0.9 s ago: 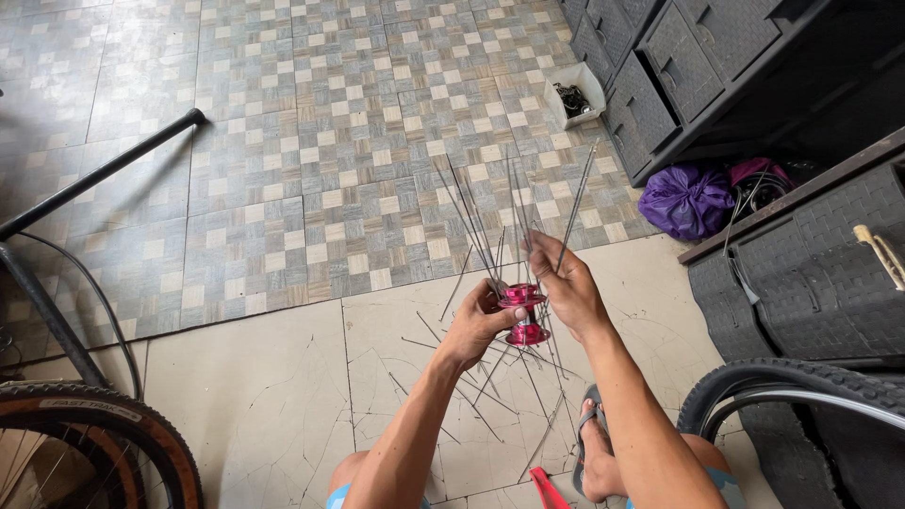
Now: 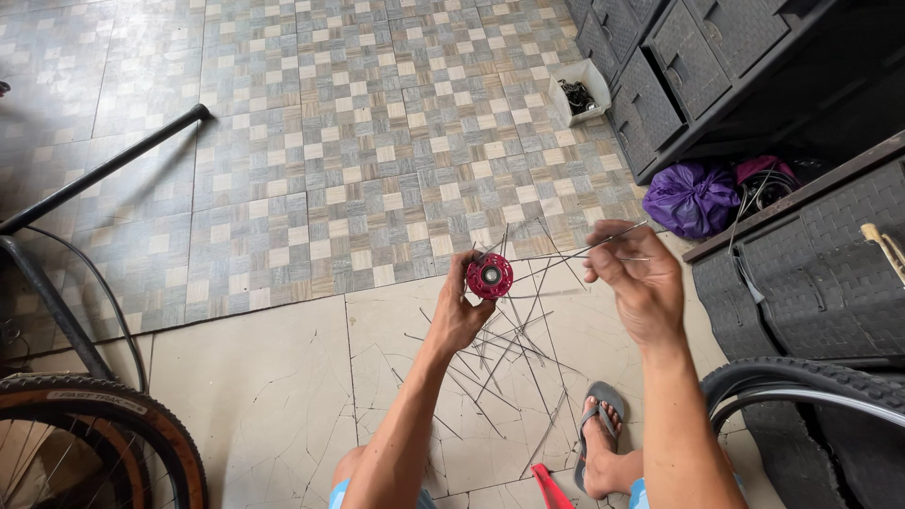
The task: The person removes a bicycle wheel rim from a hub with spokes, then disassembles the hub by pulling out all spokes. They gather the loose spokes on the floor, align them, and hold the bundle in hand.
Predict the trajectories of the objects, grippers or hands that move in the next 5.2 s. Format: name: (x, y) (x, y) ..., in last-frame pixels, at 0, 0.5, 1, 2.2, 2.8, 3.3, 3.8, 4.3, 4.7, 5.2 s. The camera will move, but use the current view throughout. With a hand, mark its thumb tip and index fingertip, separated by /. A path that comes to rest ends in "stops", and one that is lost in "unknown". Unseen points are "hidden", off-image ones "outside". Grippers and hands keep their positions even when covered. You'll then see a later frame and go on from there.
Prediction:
red bicycle hub: (489, 276) (490, 278) (503, 288) (531, 291) (517, 304) (510, 288) (514, 296) (501, 295) (491, 286) (488, 292)
bunch of thin metal spokes: (587, 252) (585, 278) (598, 265) hidden hidden hidden hidden hidden hidden hidden
left hand: (490, 301)/(481, 255) (498, 302)/(480, 260) (514, 312)/(489, 266) (529, 313)/(496, 256) (499, 289)/(524, 285) (507, 292)/(506, 265) (520, 307)/(508, 263) (481, 288)/(498, 268) (470, 280)/(485, 262) (468, 290)/(482, 263)
right hand: (598, 257)/(599, 236) (615, 280)/(616, 256) (619, 258)/(623, 233) (552, 256)/(551, 257) (553, 248)/(558, 246) (541, 275)/(530, 255) (552, 252)/(582, 213) (527, 270)/(528, 252) (523, 279)/(544, 231) (540, 306)/(560, 258)

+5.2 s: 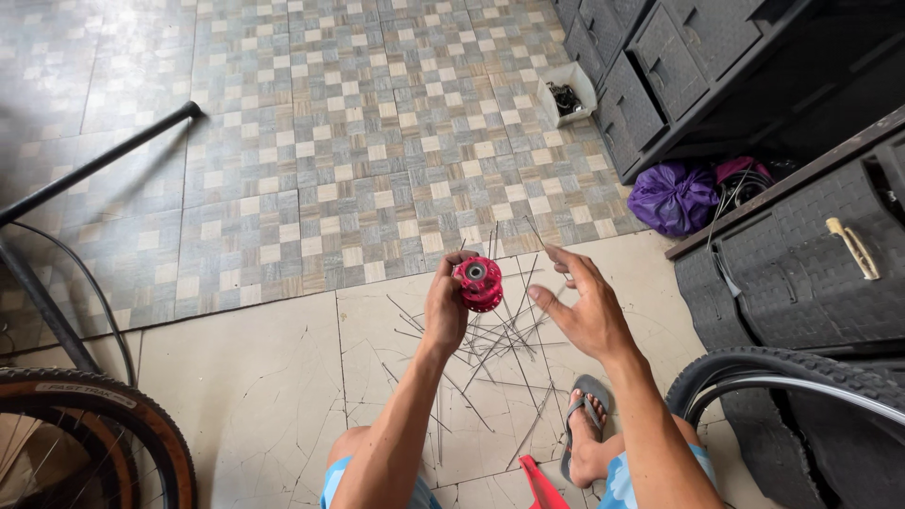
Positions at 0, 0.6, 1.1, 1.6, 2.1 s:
red bicycle hub: (478, 283) (694, 340) outside outside outside
left hand: (459, 281)/(473, 255) (672, 357)/(719, 306) (891, 337)/outside (640, 413)/(648, 412) (507, 402)/(510, 399)
right hand: (527, 294)/(547, 248) (666, 342)/(703, 271) outside outside outside

